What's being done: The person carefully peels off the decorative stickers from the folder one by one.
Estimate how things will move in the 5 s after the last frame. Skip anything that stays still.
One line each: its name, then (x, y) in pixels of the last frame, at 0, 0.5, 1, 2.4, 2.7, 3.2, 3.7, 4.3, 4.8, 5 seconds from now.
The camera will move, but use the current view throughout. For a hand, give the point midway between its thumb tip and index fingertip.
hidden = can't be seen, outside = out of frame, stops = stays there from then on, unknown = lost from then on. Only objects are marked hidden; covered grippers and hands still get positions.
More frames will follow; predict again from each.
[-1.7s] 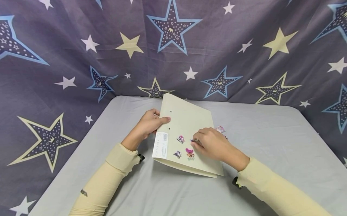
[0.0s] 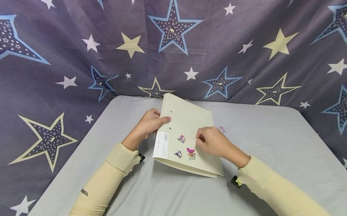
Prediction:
small dark purple sticker: (195, 139) (200, 136) (217, 131) hidden hidden hidden hidden hidden hidden hidden
right hand: (194, 140) (199, 137) (217, 130) (217, 135) (210, 137) (196, 144) (190, 154) (190, 156) stops

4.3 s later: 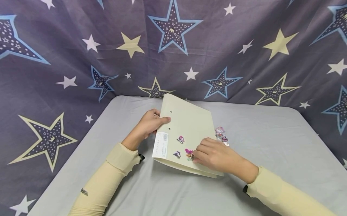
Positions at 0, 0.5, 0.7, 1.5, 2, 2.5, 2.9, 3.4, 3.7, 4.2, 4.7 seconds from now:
bright pink sticker: (189, 154) (189, 154) (189, 154) (188, 154) (189, 152) (189, 150) (190, 148) (195, 141) (204, 132) (218, 128) (222, 130)
right hand: (189, 156) (189, 156) (188, 157) (190, 154) (190, 151) (191, 147) (192, 144) (198, 138) (205, 131) (218, 126) (224, 130)

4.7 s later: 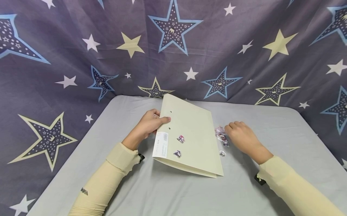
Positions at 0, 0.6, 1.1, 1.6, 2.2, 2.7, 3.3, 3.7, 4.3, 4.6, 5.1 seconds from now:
right hand: (224, 130) (221, 135) (214, 131) (201, 134) (188, 141) (180, 151) (177, 155) (176, 156) (176, 156) (177, 155) (178, 153)

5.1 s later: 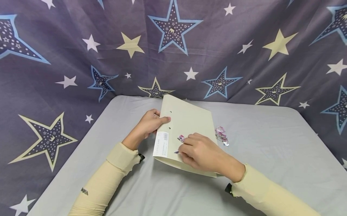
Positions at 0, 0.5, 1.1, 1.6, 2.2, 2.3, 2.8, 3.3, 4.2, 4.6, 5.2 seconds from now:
dark purple and white sticker: (177, 152) (178, 152) (181, 152) (185, 146) (200, 130) (203, 128) (215, 126) (220, 130) hidden hidden hidden
right hand: (178, 153) (179, 153) (182, 153) (187, 147) (202, 133) (205, 131) (216, 129) (219, 131) (207, 129) (195, 130) (183, 135)

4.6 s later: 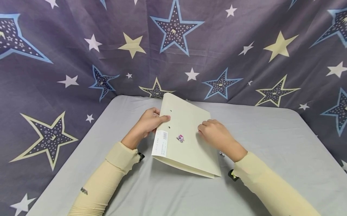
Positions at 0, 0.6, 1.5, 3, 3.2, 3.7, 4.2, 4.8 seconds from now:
right hand: (196, 131) (183, 136) (177, 135) (178, 137) (178, 137) (180, 138) (182, 140) (188, 139)

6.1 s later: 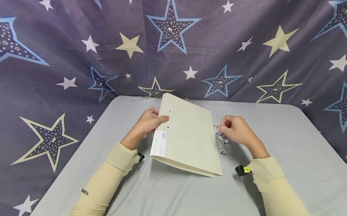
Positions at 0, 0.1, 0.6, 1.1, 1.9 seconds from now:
pink and purple cartoon sticker: (217, 128) (219, 128) (221, 130) (222, 134) hidden
left hand: (161, 117) (161, 117) (161, 117) (160, 119) (158, 127)
right hand: (218, 127) (219, 128) (223, 132) (223, 134) (225, 130)

